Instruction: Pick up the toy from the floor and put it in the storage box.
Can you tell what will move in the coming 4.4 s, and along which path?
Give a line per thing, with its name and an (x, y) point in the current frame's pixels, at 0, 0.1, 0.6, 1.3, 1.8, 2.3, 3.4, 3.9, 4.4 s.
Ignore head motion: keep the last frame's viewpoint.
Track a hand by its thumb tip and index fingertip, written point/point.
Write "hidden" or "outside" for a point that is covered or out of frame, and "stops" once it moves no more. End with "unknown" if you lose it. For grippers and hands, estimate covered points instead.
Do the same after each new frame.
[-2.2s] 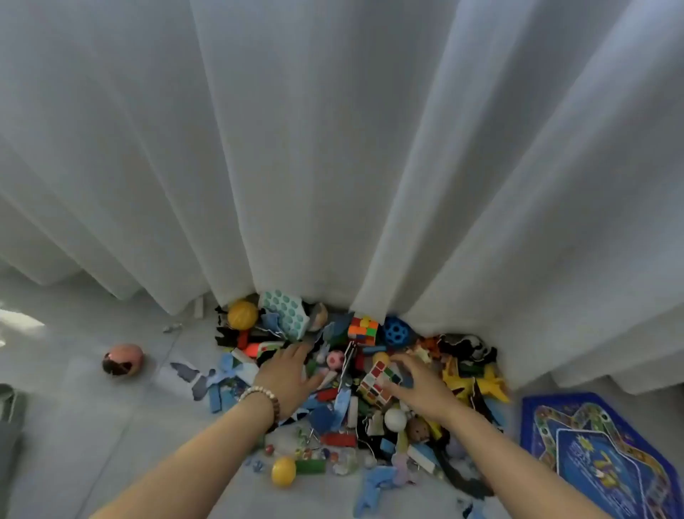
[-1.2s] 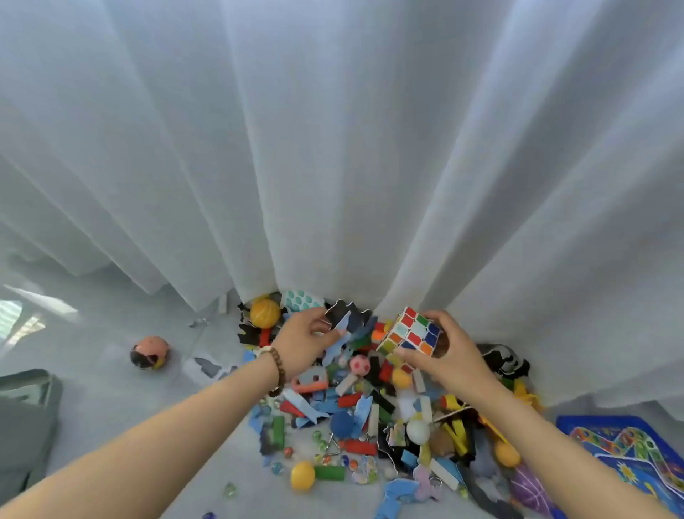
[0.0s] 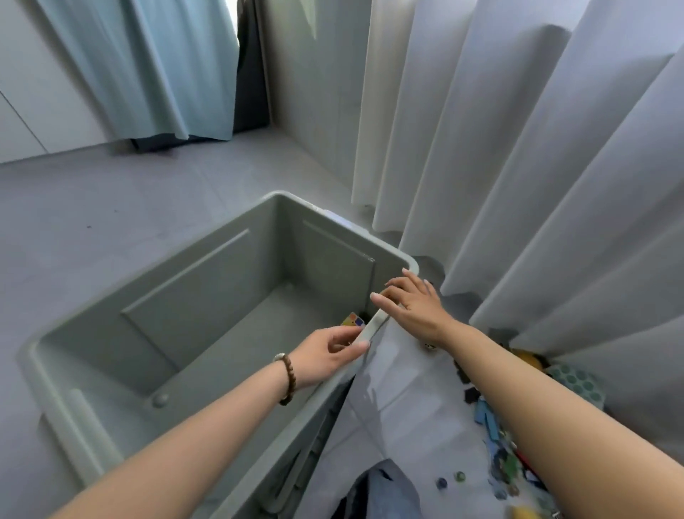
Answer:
gray-green storage box: (219, 348) (221, 346) (283, 308) (317, 277) stops
pink cartoon-face ball: (434, 337) (434, 337) (434, 337) (452, 346) (464, 352) (460, 368) (283, 323) stops
yellow mini basketball: (526, 360) (526, 360) (526, 360) (526, 360) (526, 360) (530, 377) (429, 316) stops
left hand: (366, 343)/(368, 328) (373, 345)/(377, 332) (404, 332)/(405, 322) (557, 344)/(551, 324) (515, 358)/(493, 331) (500, 376)/(486, 350) (389, 270)/(370, 243) (624, 362)/(600, 333) (568, 394)/(552, 373)
right hand: (374, 296)/(373, 301) (376, 308)/(381, 305) (420, 305)/(430, 304) (615, 376)/(604, 361) (558, 382)/(557, 366) (517, 381)/(532, 361) (486, 289)/(496, 262) outside (612, 413)/(622, 408)

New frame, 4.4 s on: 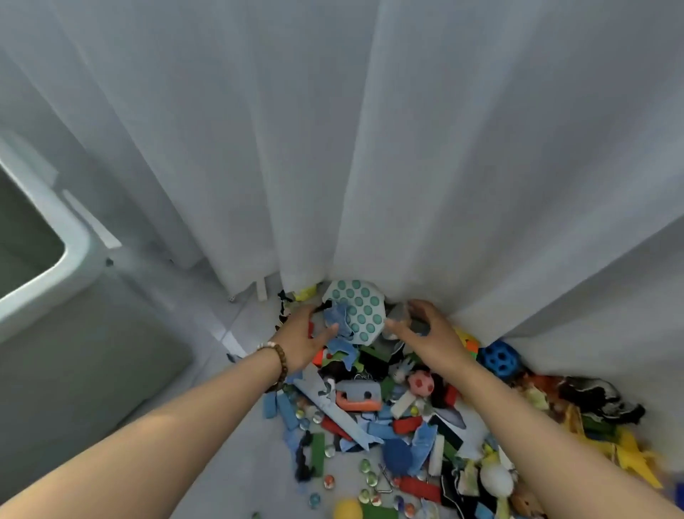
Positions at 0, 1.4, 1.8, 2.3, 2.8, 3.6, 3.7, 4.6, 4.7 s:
teal octagonal pop-it: (355, 310) outside outside outside stops
white and peach capsule ball: (398, 319) outside outside outside outside stops
small pink soccer ball: (421, 382) (421, 382) (421, 382) (421, 382) (421, 382) (410, 386) (411, 390) (409, 400) (407, 400)

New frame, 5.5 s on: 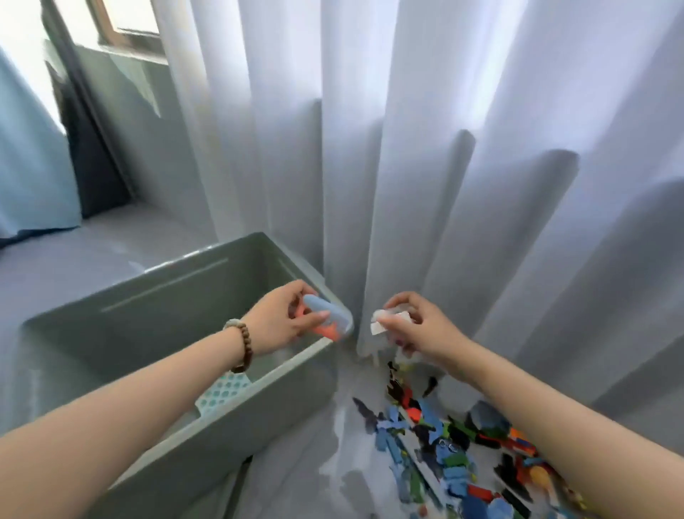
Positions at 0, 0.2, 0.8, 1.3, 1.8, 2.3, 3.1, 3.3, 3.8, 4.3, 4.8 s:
gray-blue and orange toy: (327, 317) (188, 334) (188, 409) stops
bright stickerless puzzle cube: (517, 429) (517, 429) (517, 429) (517, 429) (517, 429) (523, 436) (516, 441) (513, 435) (395, 347) (164, 365) (140, 412)
blue perforated ball: (550, 445) (550, 445) (550, 445) (550, 445) (550, 445) (550, 444) (549, 453) (568, 444) (473, 328) (219, 327) (222, 357)
yellow-green patterned ball: (572, 482) (572, 482) (572, 482) (572, 482) (572, 482) (568, 476) (573, 473) (574, 473) (486, 365) (223, 362) (155, 428)
left hand: (327, 315)/(316, 309) (187, 334)/(178, 328) (151, 346)/(156, 338) (367, 325)/(356, 285) (499, 424)/(481, 392) (538, 454)/(531, 418) (523, 459)/(524, 426) (519, 452)/(519, 422) (407, 378)/(396, 333) (174, 386)/(171, 349) (175, 348)/(171, 322)
right hand: (376, 318)/(383, 310) (241, 317)/(258, 305) (249, 329)/(251, 311) (435, 356)/(430, 320) (573, 472)/(576, 451) (554, 485)/(560, 431) (549, 488)/(536, 438) (561, 475)/(556, 430) (461, 377)/(463, 317) (206, 367)/(199, 320) (263, 339)/(260, 297)

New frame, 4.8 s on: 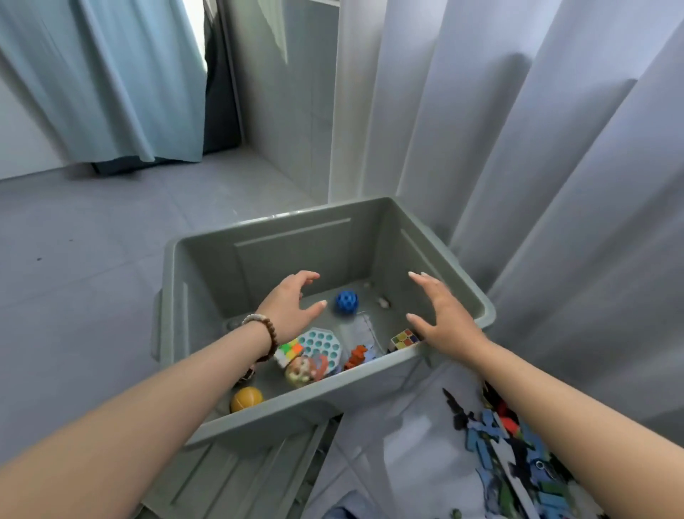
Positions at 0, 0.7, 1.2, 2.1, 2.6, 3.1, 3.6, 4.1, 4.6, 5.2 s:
yellow ping-pong ball: outside outside outside outside (580, 499) (440, 303) (400, 305) (400, 305) hidden hidden
blue and green marble pair: (446, 518) (446, 518) (446, 518) (457, 502) (504, 477) hidden hidden hidden hidden hidden
left hand: (327, 300)/(321, 274) (512, 503)/(503, 456) outside/(468, 509) (474, 513)/(473, 507) (510, 453)/(526, 479) (375, 300)/(371, 322) (379, 291)/(376, 276) (561, 410)/(551, 381) (510, 437)/(488, 410) (517, 444)/(499, 414)
right hand: (407, 314)/(409, 269) outside/(596, 497) outside outside/(496, 515) (552, 476)/(552, 474) (416, 310)/(420, 303) (445, 305)/(440, 280) (602, 455)/(607, 429) (548, 451)/(563, 444) (520, 445)/(535, 443)

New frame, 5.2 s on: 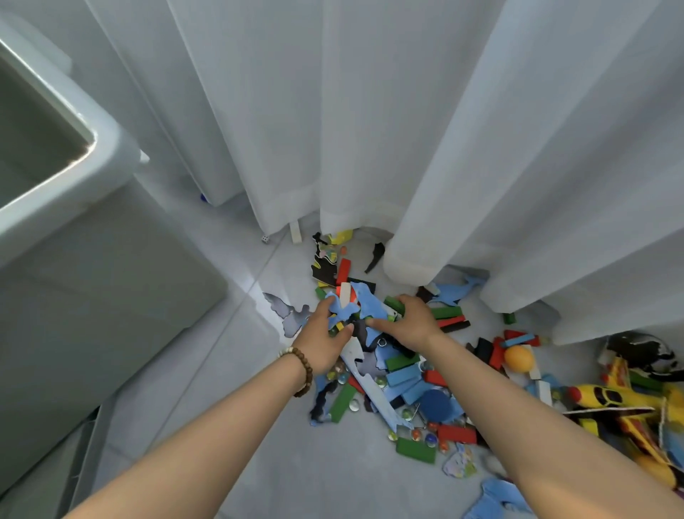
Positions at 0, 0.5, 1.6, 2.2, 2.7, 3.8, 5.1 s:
green toy knife with orange tip: (348, 295) (370, 298) (287, 318) (288, 329) (287, 327) outside outside
black cutout and small toy pieces: hidden hidden (342, 327) (350, 319) (343, 324) (66, 4) outside
left hand: (353, 322)/(335, 293) (349, 303)/(336, 293) (301, 316)/(291, 314) (301, 329)/(287, 325) (298, 327)/(284, 322) outside (340, 357)/(307, 325)
right hand: (364, 318)/(387, 303) (391, 309)/(392, 309) (341, 317)/(344, 304) (325, 338)/(340, 292) (329, 337)/(331, 302) outside (395, 368)/(408, 327)

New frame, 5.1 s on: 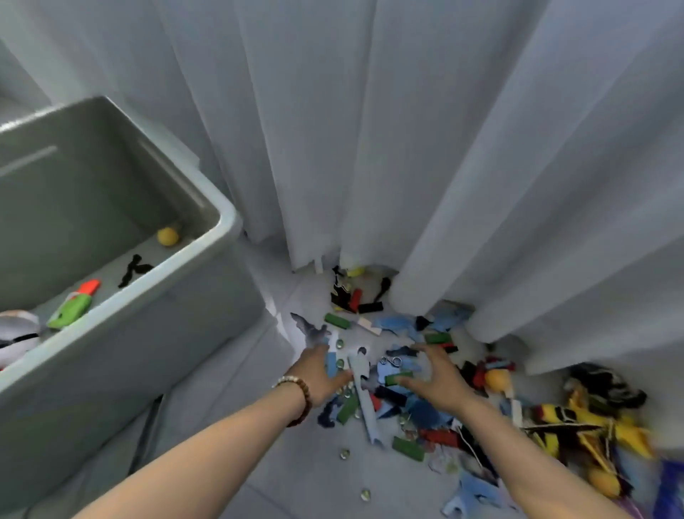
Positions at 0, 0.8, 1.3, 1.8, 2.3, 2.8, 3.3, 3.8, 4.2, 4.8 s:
bunch of black, green and blue blocks: (392, 392) (393, 391) (386, 372) (329, 378) (313, 387) (329, 385) (327, 394) (329, 393) (330, 393) (333, 365)
long pale shark cutout with blue pieces: (364, 396) (364, 396) (364, 396) (364, 396) (379, 379) (376, 383) (375, 386) (383, 383) (384, 382) (403, 353)
left hand: (355, 366)/(330, 341) (369, 400)/(355, 367) (372, 350)/(393, 368) (330, 348)/(344, 361) (318, 357)/(328, 374) (333, 356)/(343, 371) (333, 366)/(342, 381) (335, 365)/(344, 380) (335, 365)/(345, 379) (339, 335)/(348, 350)
right hand: (395, 379)/(407, 349) (389, 398)/(390, 374) (377, 378)/(380, 353) (369, 382)/(378, 366) (383, 349)/(389, 351) (371, 381)/(399, 349) (365, 383)/(392, 369) (377, 377)/(394, 368) (375, 383)/(385, 370) (396, 374)/(406, 361)

